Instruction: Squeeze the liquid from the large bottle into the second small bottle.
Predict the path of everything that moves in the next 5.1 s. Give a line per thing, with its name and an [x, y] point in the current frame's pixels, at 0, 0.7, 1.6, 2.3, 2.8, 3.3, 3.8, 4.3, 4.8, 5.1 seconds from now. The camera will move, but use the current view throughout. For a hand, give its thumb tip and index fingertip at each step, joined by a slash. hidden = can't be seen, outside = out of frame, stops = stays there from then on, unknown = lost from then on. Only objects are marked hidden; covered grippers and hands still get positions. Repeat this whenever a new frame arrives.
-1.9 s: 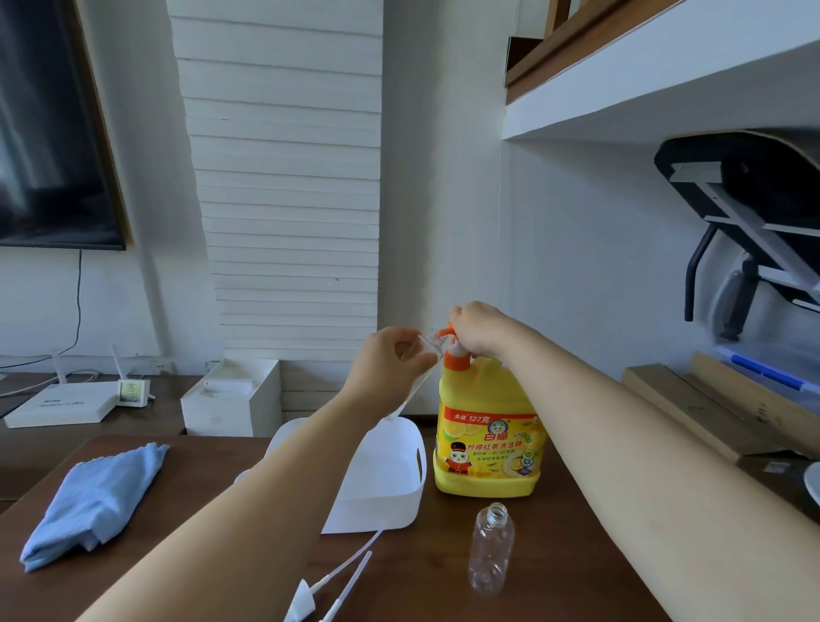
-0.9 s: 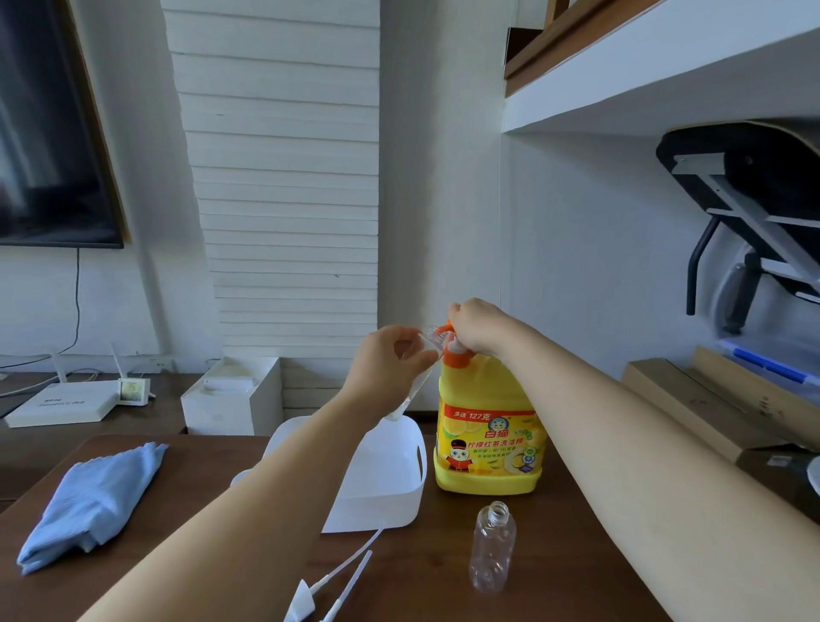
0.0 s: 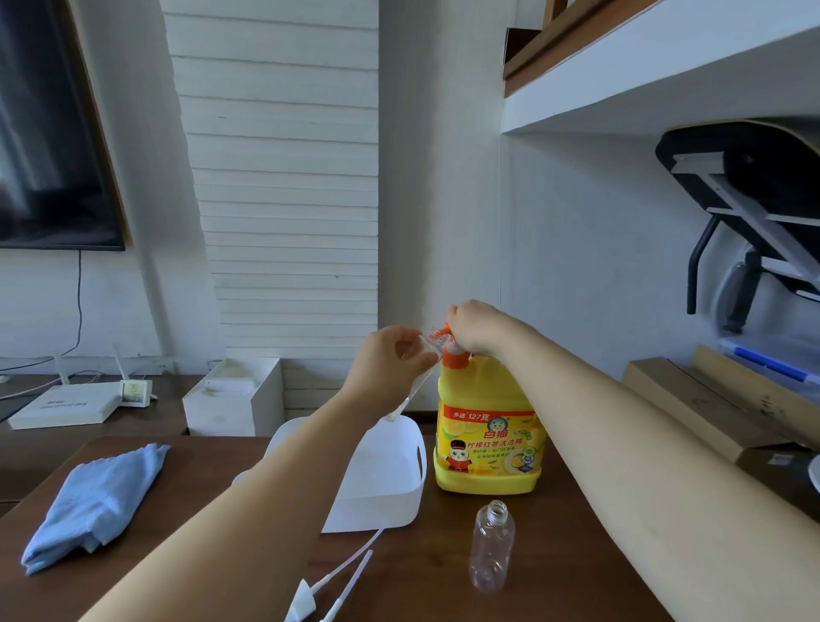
left hand: [434, 351]/[430, 345] [436, 347]/[426, 333] [433, 351]/[424, 336] [435, 350]/[430, 340] [434, 349]/[429, 341] [432, 363]/[419, 369] [434, 348]/[423, 332] [433, 349]/[426, 336] [433, 360]/[425, 347] [436, 346]/[428, 334]

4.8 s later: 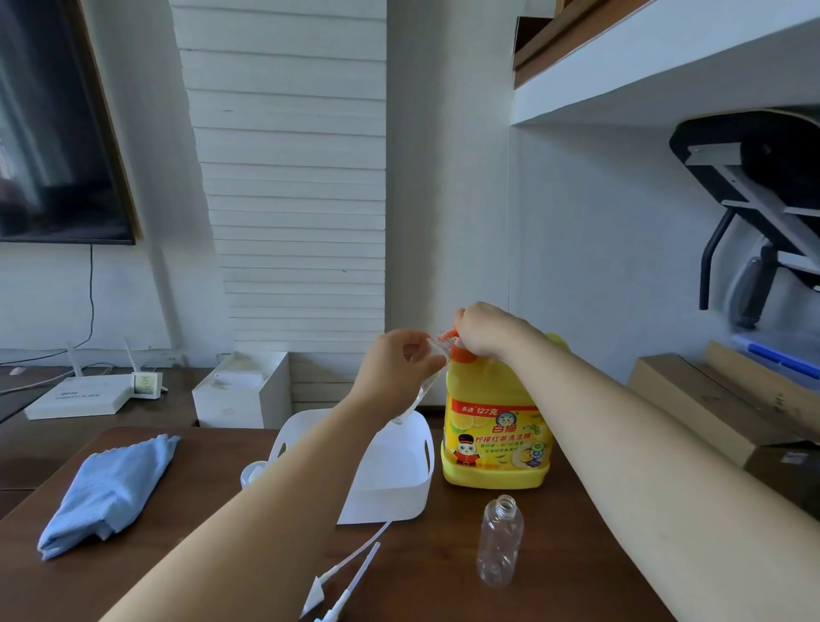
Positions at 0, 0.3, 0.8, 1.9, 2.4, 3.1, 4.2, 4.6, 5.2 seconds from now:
left hand: [441, 353]/[434, 340] [445, 339]/[436, 327] [441, 352]/[435, 340] [442, 339]/[435, 330] [443, 352]/[433, 346] [441, 352]/[434, 339] [444, 339]/[432, 323] stops

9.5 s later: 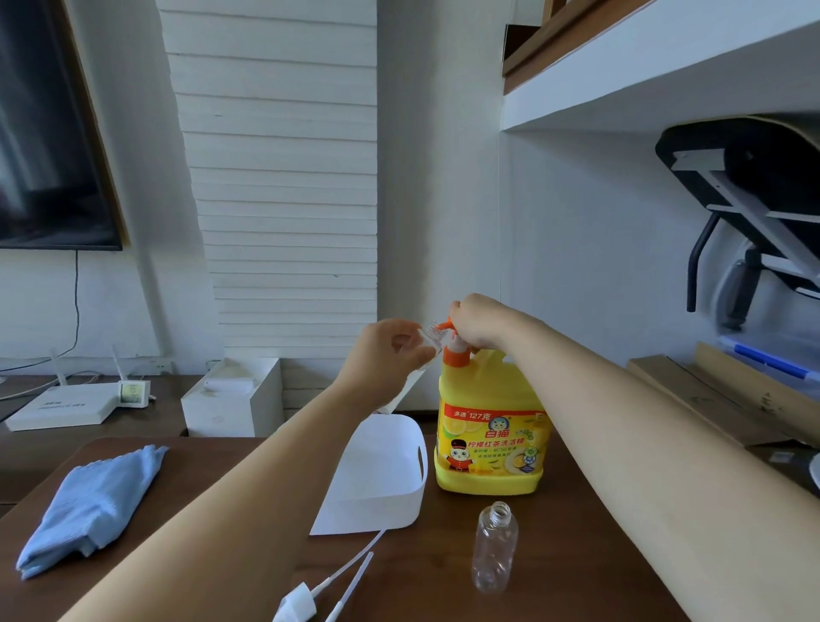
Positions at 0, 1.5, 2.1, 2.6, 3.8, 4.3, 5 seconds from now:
left hand: [433, 346]/[423, 327] [432, 350]/[421, 331] [432, 355]/[426, 348] [433, 345]/[423, 327] [434, 355]/[431, 343] [433, 345]/[423, 327] [435, 347]/[427, 331]

